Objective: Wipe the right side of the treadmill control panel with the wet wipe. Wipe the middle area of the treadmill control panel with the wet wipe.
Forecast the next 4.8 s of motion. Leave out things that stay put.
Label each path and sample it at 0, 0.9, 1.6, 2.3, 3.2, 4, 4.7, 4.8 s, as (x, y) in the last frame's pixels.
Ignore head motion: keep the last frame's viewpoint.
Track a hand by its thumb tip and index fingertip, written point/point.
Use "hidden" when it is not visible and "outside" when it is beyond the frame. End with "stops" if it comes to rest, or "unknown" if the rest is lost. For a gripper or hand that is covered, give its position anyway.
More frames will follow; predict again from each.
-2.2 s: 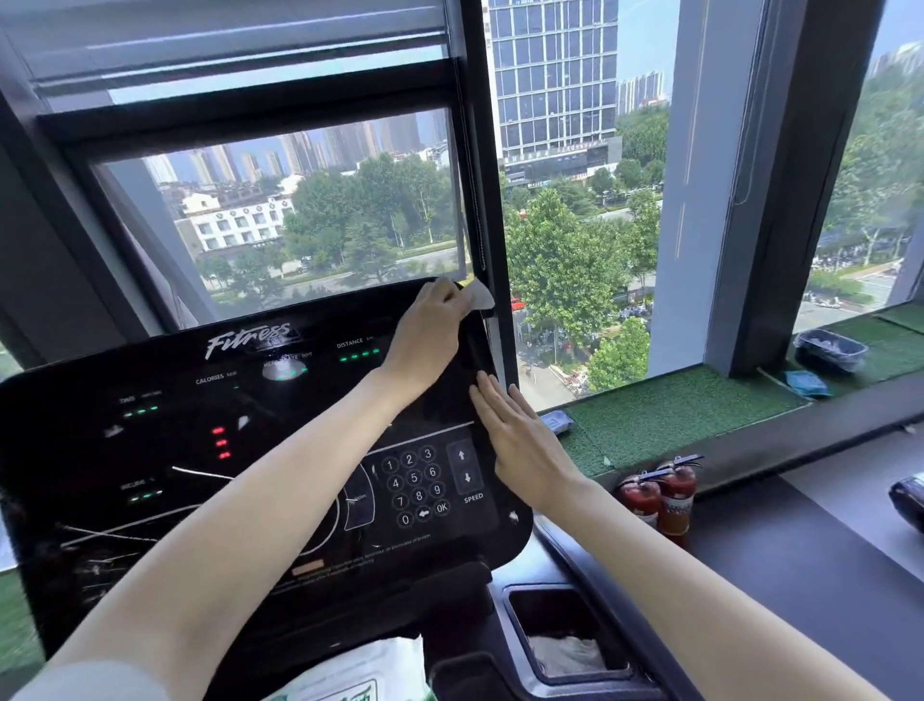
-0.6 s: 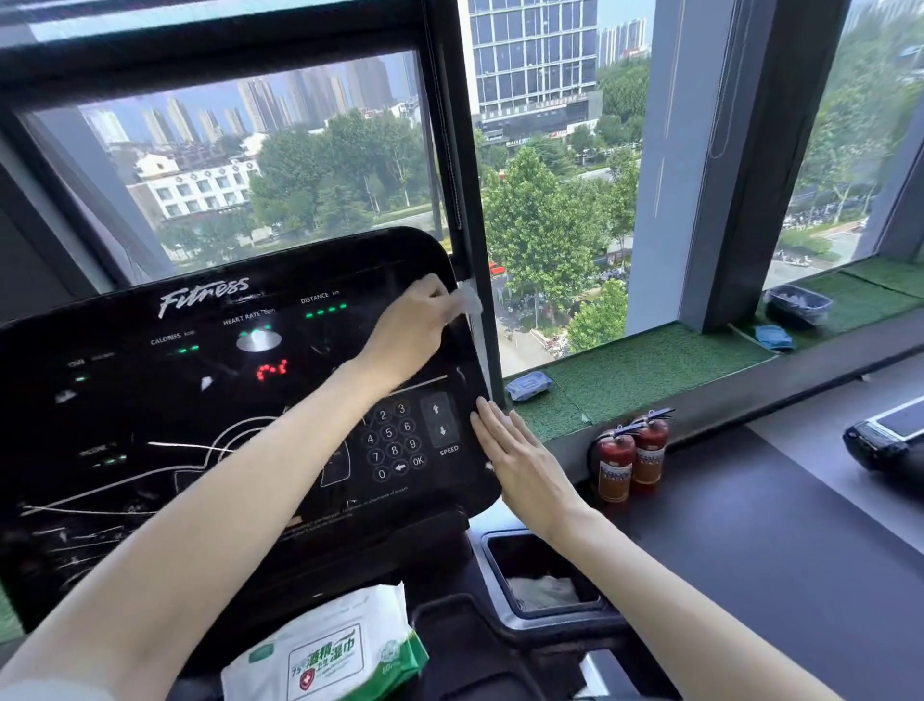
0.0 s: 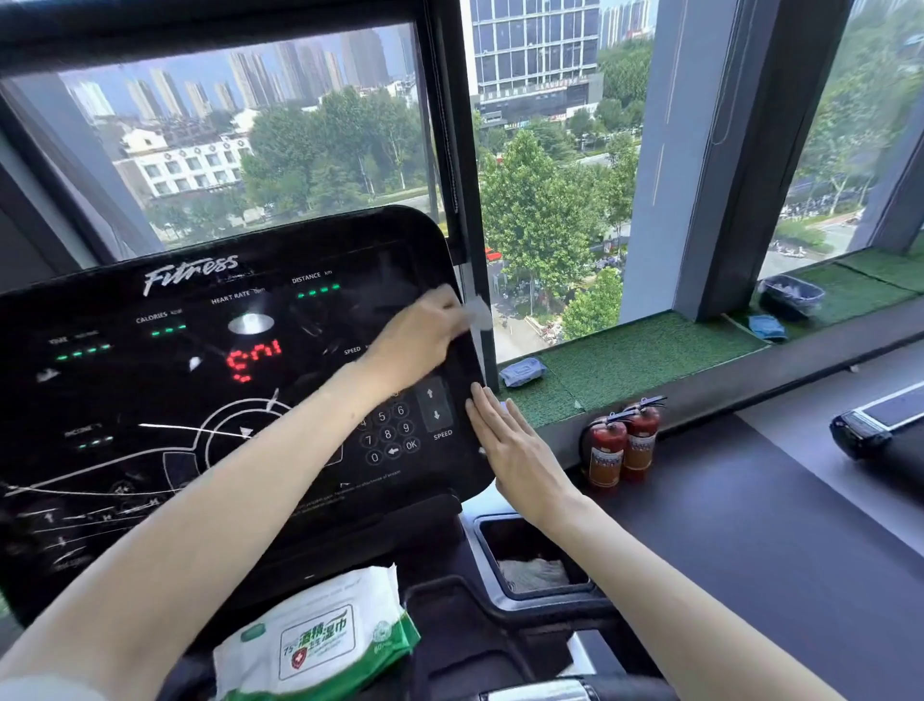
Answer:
white wet wipe: (476, 314) (494, 387) (505, 462) (498, 469) (464, 313) (303, 199) (301, 311) (275, 311)
left hand: (458, 322)/(469, 320) (464, 391)/(485, 392) (453, 468)/(484, 465) (448, 469)/(469, 473) (410, 358)/(442, 329) (295, 213)/(314, 227) (278, 287)/(258, 277) (269, 311)/(265, 308)
right hand: (515, 461)/(479, 404) (521, 481)/(487, 413) (522, 481)/(530, 435) (531, 482)/(520, 435) (518, 451)/(498, 390) (436, 370)/(409, 303) (307, 310)/(307, 305) (289, 314)/(288, 308)

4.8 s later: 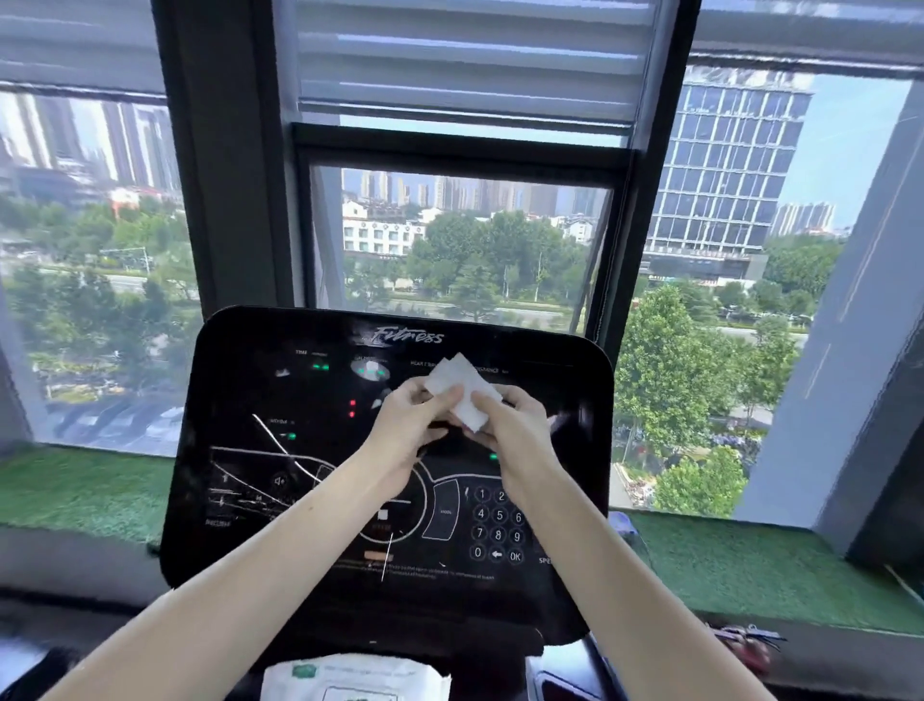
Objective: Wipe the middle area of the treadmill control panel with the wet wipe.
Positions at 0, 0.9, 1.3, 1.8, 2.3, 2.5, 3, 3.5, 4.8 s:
white wet wipe: (462, 390) (527, 344) (487, 316) (410, 349) (298, 363) (294, 365) (257, 347) (245, 335) (296, 354)
left hand: (460, 389)/(452, 384) (515, 344)/(531, 349) (486, 316)/(496, 324) (413, 352)/(420, 360) (288, 375)/(292, 371) (285, 375)/(293, 367) (247, 358)/(255, 349) (240, 344)/(250, 329) (284, 365)/(293, 349)
right hand: (473, 397)/(471, 391) (540, 475)/(528, 401) (558, 459)/(543, 395) (505, 470)/(490, 418) (410, 476)/(397, 404) (422, 470)/(409, 410) (403, 456)/(408, 407) (401, 453)/(408, 406) (413, 464)/(408, 408)

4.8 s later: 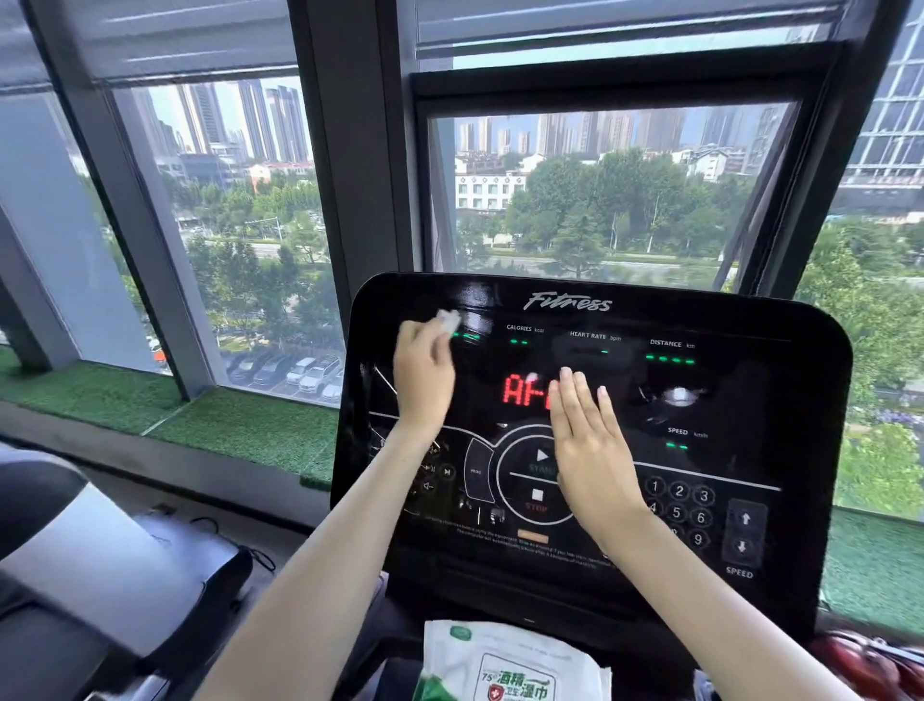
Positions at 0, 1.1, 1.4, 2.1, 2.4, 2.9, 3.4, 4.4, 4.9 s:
white wet wipe: (446, 322) (434, 387) (435, 383) (507, 392) (495, 386) (487, 343) (541, 328) (582, 346) (510, 335)
left hand: (436, 333)/(442, 317) (419, 396)/(426, 388) (426, 399)/(436, 381) (493, 406)/(506, 392) (483, 398)/(494, 383) (476, 356)/(482, 339) (534, 339)/(545, 325) (570, 353)/(582, 340) (496, 350)/(500, 337)
right hand: (576, 446)/(567, 385) (564, 458)/(568, 384) (563, 456)/(567, 386) (570, 475)/(567, 392) (573, 458)/(567, 388) (610, 456)/(584, 382) (620, 465)/(606, 386) (642, 465)/(616, 388) (626, 486)/(618, 413)

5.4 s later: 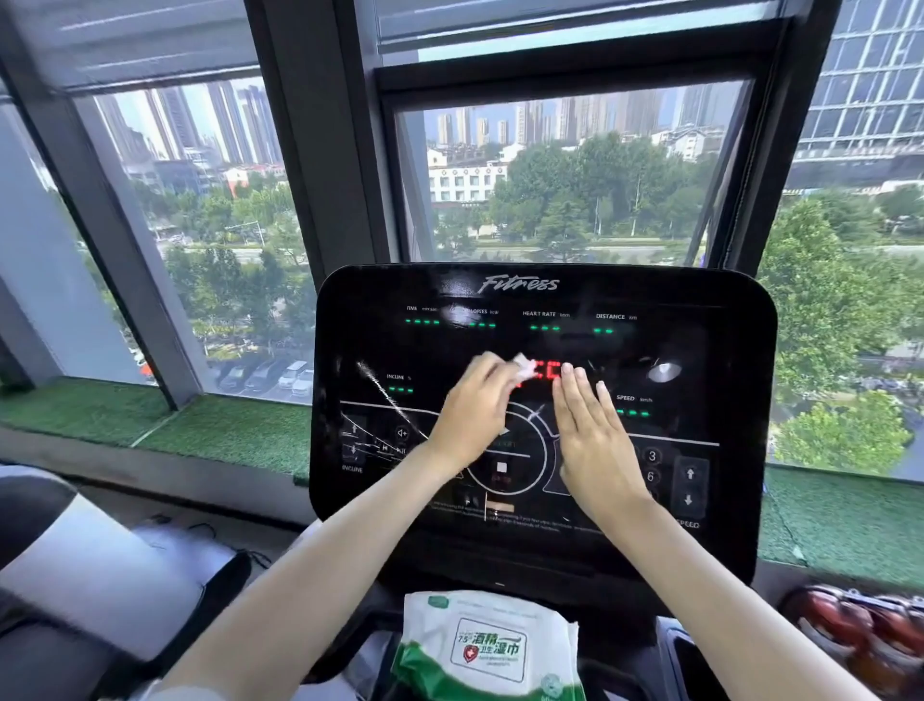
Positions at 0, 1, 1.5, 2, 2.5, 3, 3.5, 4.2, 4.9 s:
white wet wipe: (521, 367) (564, 371) (552, 366) (602, 367) (571, 316) (644, 363) (652, 311) (708, 355) (712, 444)
left hand: (510, 376)/(518, 363) (553, 382)/(558, 371) (542, 381)/(545, 372) (592, 375)/(597, 367) (561, 329)/(568, 322) (628, 367)/(636, 362) (637, 320)/(643, 313) (696, 360)/(708, 353) (688, 441)/(717, 441)
right hand: (588, 447)/(571, 382) (638, 466)/(620, 395) (652, 481)/(649, 407) (652, 480)/(649, 408) (654, 484)/(650, 412) (656, 487)/(648, 413) (697, 501)/(686, 419) (704, 508)/(691, 426) (711, 556)/(691, 487)

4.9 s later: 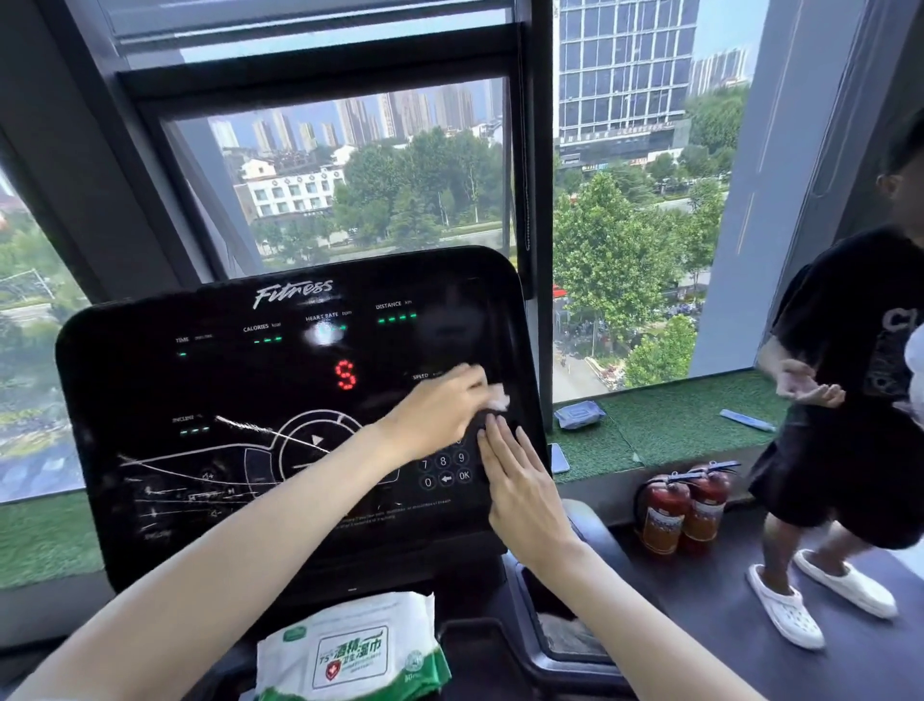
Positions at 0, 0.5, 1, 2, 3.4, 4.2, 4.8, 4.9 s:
white wet wipe: (495, 396) (396, 348) (422, 399) (498, 411) (514, 469) (487, 470) (441, 429) (458, 483)
left hand: (477, 400)/(497, 393) (382, 362)/(387, 352) (407, 407)/(418, 397) (476, 417)/(498, 406) (481, 488)/(508, 476) (433, 481)/(475, 473) (418, 449)/(442, 432) (422, 487)/(449, 481)
right hand: (512, 490)/(494, 438) (510, 495)/(493, 437) (505, 485)/(495, 439) (524, 506)/(498, 438) (549, 525)/(531, 528) (536, 538)/(525, 538) (525, 532)/(502, 476) (512, 525)/(500, 476)

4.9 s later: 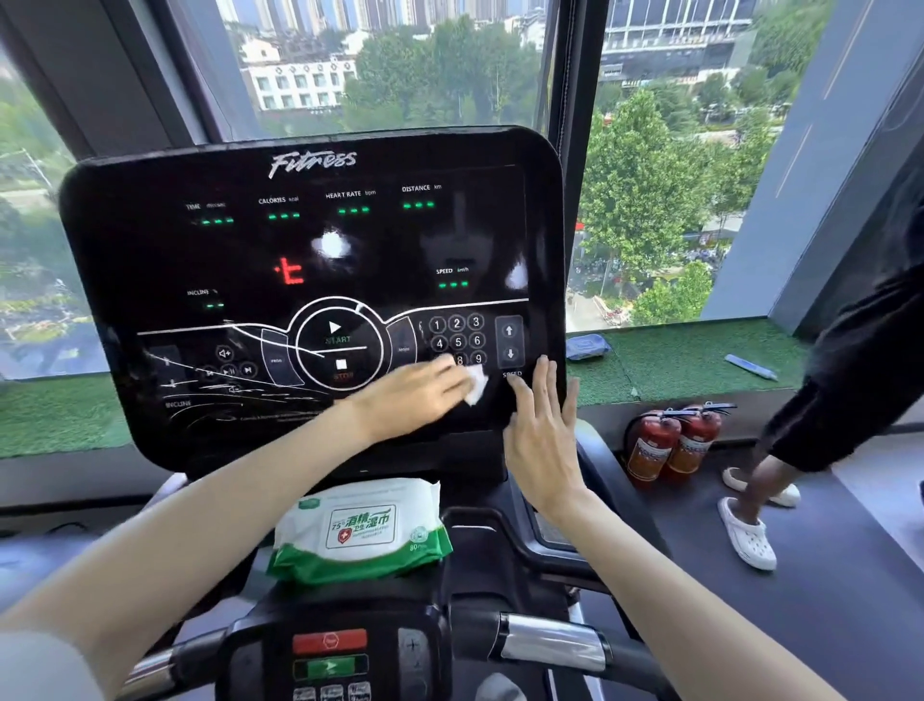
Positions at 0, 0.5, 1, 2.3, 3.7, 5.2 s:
white wet wipe: (474, 383) (410, 298) (468, 398) (433, 384) (219, 428) (204, 296)
left hand: (437, 384)/(465, 380) (401, 324)/(414, 309) (448, 401)/(460, 399) (423, 402)/(430, 387) (181, 426)/(215, 428) (198, 329)/(214, 313)
right hand: (523, 427)/(516, 380) (519, 432)/(515, 371) (498, 446)/(473, 410) (494, 447)/(475, 436) (293, 496)/(272, 471) (295, 498)/(273, 461)

